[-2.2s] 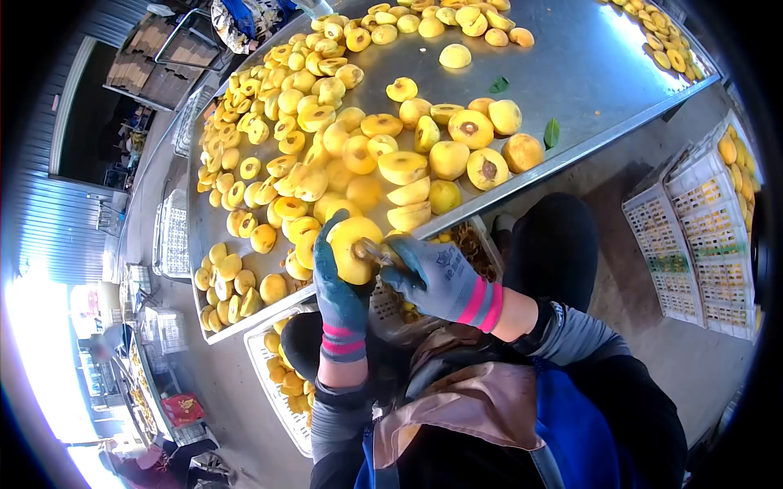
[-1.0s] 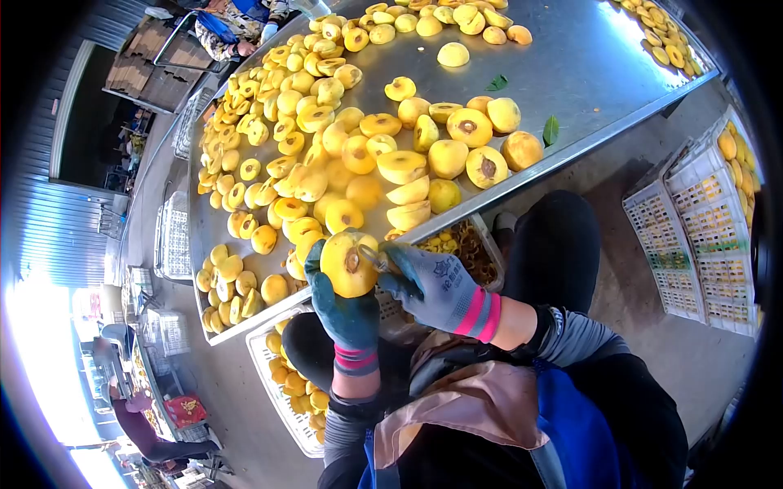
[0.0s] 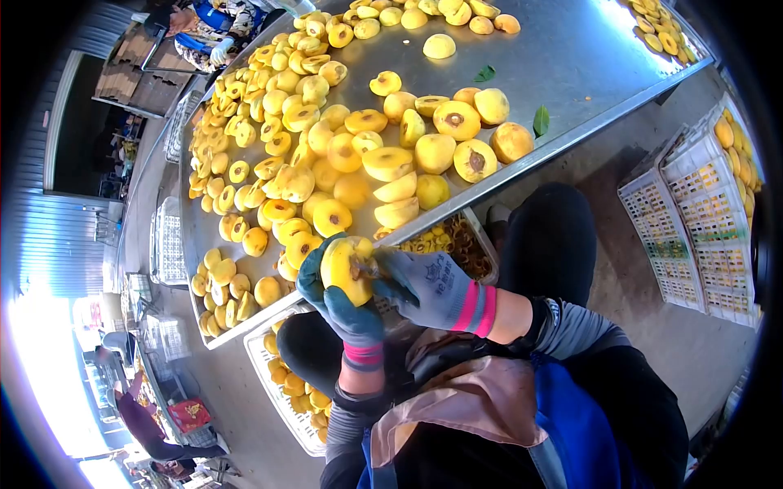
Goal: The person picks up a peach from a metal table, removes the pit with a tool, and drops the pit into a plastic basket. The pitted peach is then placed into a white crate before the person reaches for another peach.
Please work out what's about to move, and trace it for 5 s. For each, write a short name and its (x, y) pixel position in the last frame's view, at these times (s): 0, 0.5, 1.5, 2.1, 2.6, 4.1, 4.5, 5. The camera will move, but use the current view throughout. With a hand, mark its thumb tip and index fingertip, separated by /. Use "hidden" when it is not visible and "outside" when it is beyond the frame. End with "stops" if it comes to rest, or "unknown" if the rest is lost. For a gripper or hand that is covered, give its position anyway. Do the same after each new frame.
metal pitting tool: (371, 265) (374, 274) (386, 277) (391, 318) (418, 302) (368, 254) (375, 269) (375, 278)
yellow peach half: (349, 269) (354, 271) (363, 264) (370, 299) (280, 378) hidden hidden hidden
yellow peach half: (351, 189) (351, 189) (351, 189) (351, 189) (351, 189) (345, 256) (351, 265) (354, 266)
left hand: (329, 292)/(319, 252) (328, 279)/(335, 246) (358, 262)/(352, 247) (365, 298)/(364, 279) (255, 381)/(262, 369) (339, 263)/(324, 232) (364, 268)/(351, 239) (346, 262)/(342, 243)
right hand: (380, 289)/(377, 266) (387, 293)/(385, 271) (391, 293)/(391, 275) (391, 317)/(388, 318) (421, 306)/(423, 297) (378, 278)/(373, 242) (385, 290)/(377, 259) (381, 296)/(373, 271)

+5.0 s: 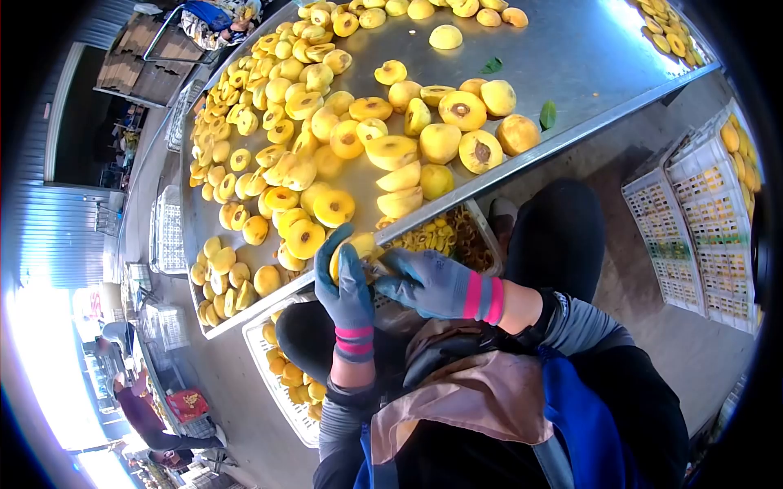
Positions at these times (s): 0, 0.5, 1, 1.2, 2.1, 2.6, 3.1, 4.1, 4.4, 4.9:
metal pitting tool: (377, 268) (387, 270) (405, 300) (400, 317) (401, 258) (376, 217) (366, 242) (410, 281) (400, 277) (409, 225)
yellow peach half: (355, 256) (370, 254) (387, 276) (382, 281) hidden hidden hidden hidden hidden hidden
yellow peach half: hidden hidden hidden hidden (331, 124) (345, 210) (348, 230) (273, 315) hidden hidden
yellow peach half: (334, 207) (334, 207) (334, 207) (334, 207) (334, 207) (334, 207) (334, 207) (334, 207) (334, 207) (354, 174)
left hand: (347, 250)/(343, 231) (361, 248)/(361, 236) (366, 275)/(379, 256) (340, 278)/(358, 261) (354, 143)/(330, 133) (348, 219)/(328, 188) (320, 236)/(333, 207) (252, 312)/(257, 289) (275, 274)/(258, 251) (353, 179)/(345, 156)
right hand: (383, 286)/(375, 261) (394, 282)/(391, 264) (412, 310)/(394, 305) (405, 309)/(400, 324) (411, 277)/(413, 252) (379, 239)/(384, 212) (381, 267)/(376, 236) (421, 295)/(422, 284) (417, 294)/(411, 272) (411, 248)/(409, 220)

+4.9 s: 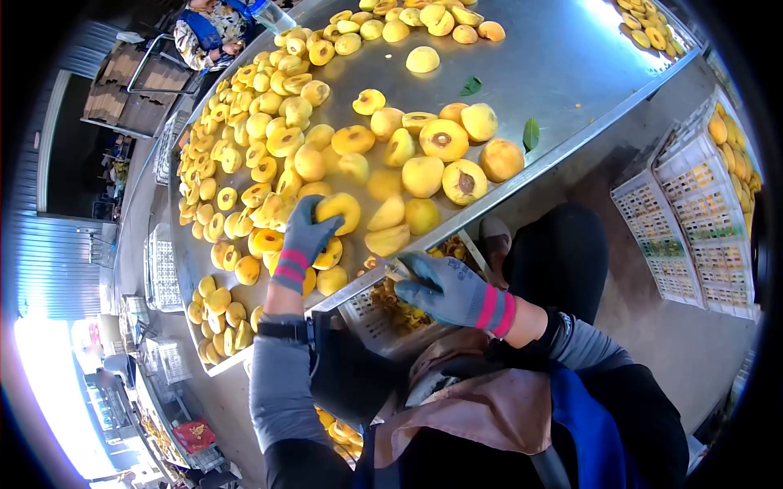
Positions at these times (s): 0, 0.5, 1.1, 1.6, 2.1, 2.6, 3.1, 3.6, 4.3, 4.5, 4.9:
metal pitting tool: (396, 269) (372, 275) (385, 283) (367, 267) (369, 283) (361, 252) (354, 295) (364, 297) (374, 248) (376, 273) (353, 303)
yellow peach half: (339, 214) (338, 247) hidden hidden hidden hidden hidden hidden hidden hidden hidden
yellow peach half: hidden hidden hidden hidden hidden hidden (301, 165) (312, 187) (340, 275) (338, 277) (336, 313)
left hand: (338, 220)/(328, 197) (340, 252)/(327, 234) (278, 262)/(266, 250) (316, 144)/(303, 133) (304, 174)/(301, 176) (286, 99)/(269, 91) (303, 185)/(305, 159) (313, 201)/(314, 167) (302, 273)/(345, 279) (328, 292)/(324, 263) (338, 307)/(327, 277)
right hand: (400, 292)/(396, 263) (383, 298)/(377, 270) (398, 311)/(386, 267) (380, 294)/(370, 248) (382, 306)/(369, 266) (374, 273)/(363, 235) (372, 319)/(348, 270) (382, 322)/(363, 278) (355, 279)/(361, 268) (359, 286)/(358, 294) (352, 319)/(340, 283)

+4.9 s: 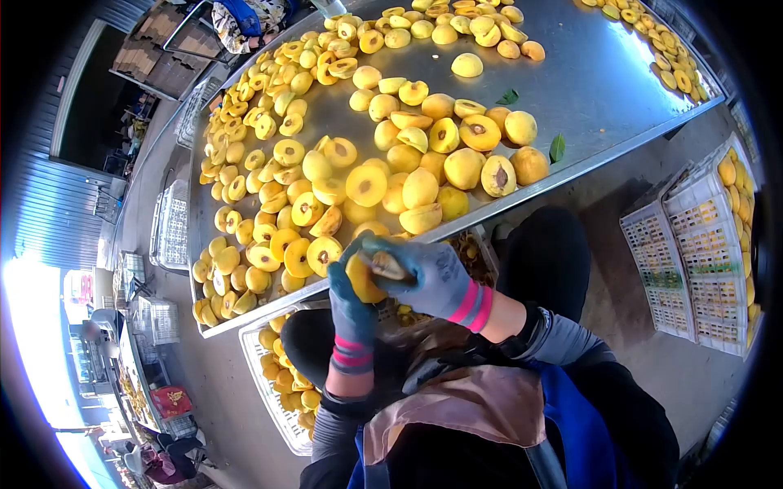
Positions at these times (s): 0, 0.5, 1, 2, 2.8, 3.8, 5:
metal pitting tool: (387, 265) (388, 293) (386, 272) (389, 284) (404, 297) (425, 299) (387, 227)
yellow peach half: (365, 276) (377, 273) (366, 273) (374, 270) (388, 281) (279, 353) hidden
yellow peach half: (329, 191) (329, 191) (329, 191) (329, 191) (329, 191) (329, 191) (357, 237)
left hand: (369, 269)/(360, 242) (370, 278)/(368, 253) (377, 273)/(354, 249) (356, 268)/(359, 250) (397, 278)/(385, 258) (258, 346)/(261, 334) (352, 244)/(347, 214)
right hand: (382, 282)/(379, 244) (381, 312)/(377, 277) (392, 292)/(390, 265) (393, 296)/(391, 289) (409, 303)/(406, 289) (435, 305)/(436, 293) (375, 247)/(383, 214)

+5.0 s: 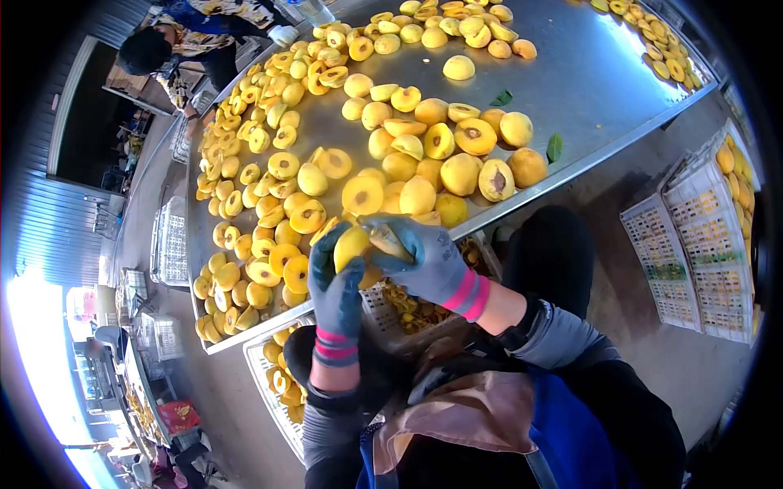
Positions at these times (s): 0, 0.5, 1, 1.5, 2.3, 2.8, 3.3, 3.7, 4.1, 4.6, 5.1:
metal pitting tool: (385, 241) (381, 278) (385, 268) (388, 282) (394, 296) (404, 301) (407, 324) (427, 318) (419, 290) (394, 270) (394, 275)
yellow peach half: (355, 251) (347, 274) (367, 271) (371, 278) (374, 282) (388, 287) (395, 311) hidden hidden hidden hidden
yellow peach half: (370, 247) (370, 247) (370, 247) (370, 247) (370, 247) (370, 247) (370, 247) (370, 247) (372, 244) (360, 269) (367, 275)
left hand: (350, 259)/(344, 228) (349, 272)/(332, 246) (361, 284)/(342, 251) (362, 274)/(353, 249) (375, 280)/(361, 260) (390, 287)/(384, 267) (370, 306)/(378, 289) (262, 377)/(251, 369) (381, 255)/(365, 231) (384, 280)/(345, 250) (380, 274)/(361, 247)
right hand: (374, 262)/(380, 227) (387, 315)/(382, 272) (393, 295)/(395, 250) (399, 305)/(397, 276) (405, 312)/(395, 299) (414, 309)/(409, 293) (417, 324)/(411, 316) (434, 322)/(431, 310) (423, 304)/(421, 283) (404, 296)/(405, 260) (405, 299)/(402, 267)

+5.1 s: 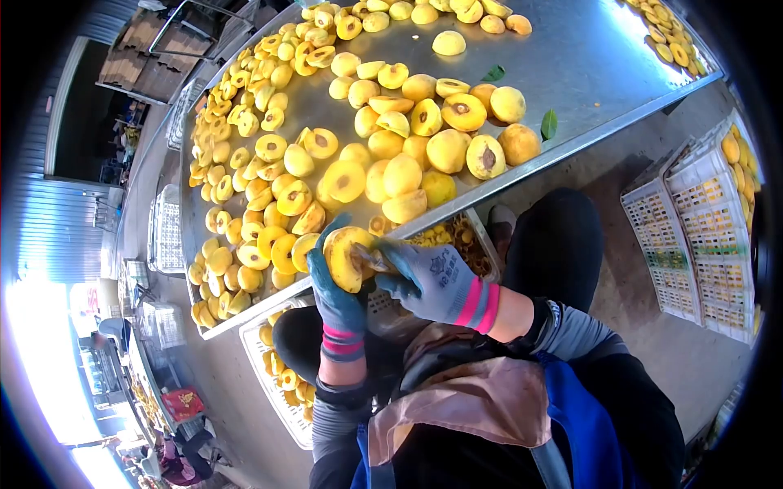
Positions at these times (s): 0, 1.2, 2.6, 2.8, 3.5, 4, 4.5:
metal pitting tool: (371, 257) (372, 253) (377, 263) (377, 267) (381, 283) (389, 288) (403, 285)
yellow peach half: (349, 257) (347, 256) (353, 260) (355, 261) (357, 267) (373, 270) (363, 284)
left hand: (360, 256)/(339, 228) (320, 270)/(322, 232) (334, 269)/(331, 235) (362, 255)/(345, 231) (354, 266)/(342, 244) (372, 272)/(366, 251) (339, 285)/(344, 272)
right hand: (383, 282)/(379, 249) (382, 277)/(379, 241) (385, 288)/(379, 253) (387, 288)/(383, 258) (385, 298)/(376, 282) (393, 297)/(391, 293) (405, 294)/(408, 303)

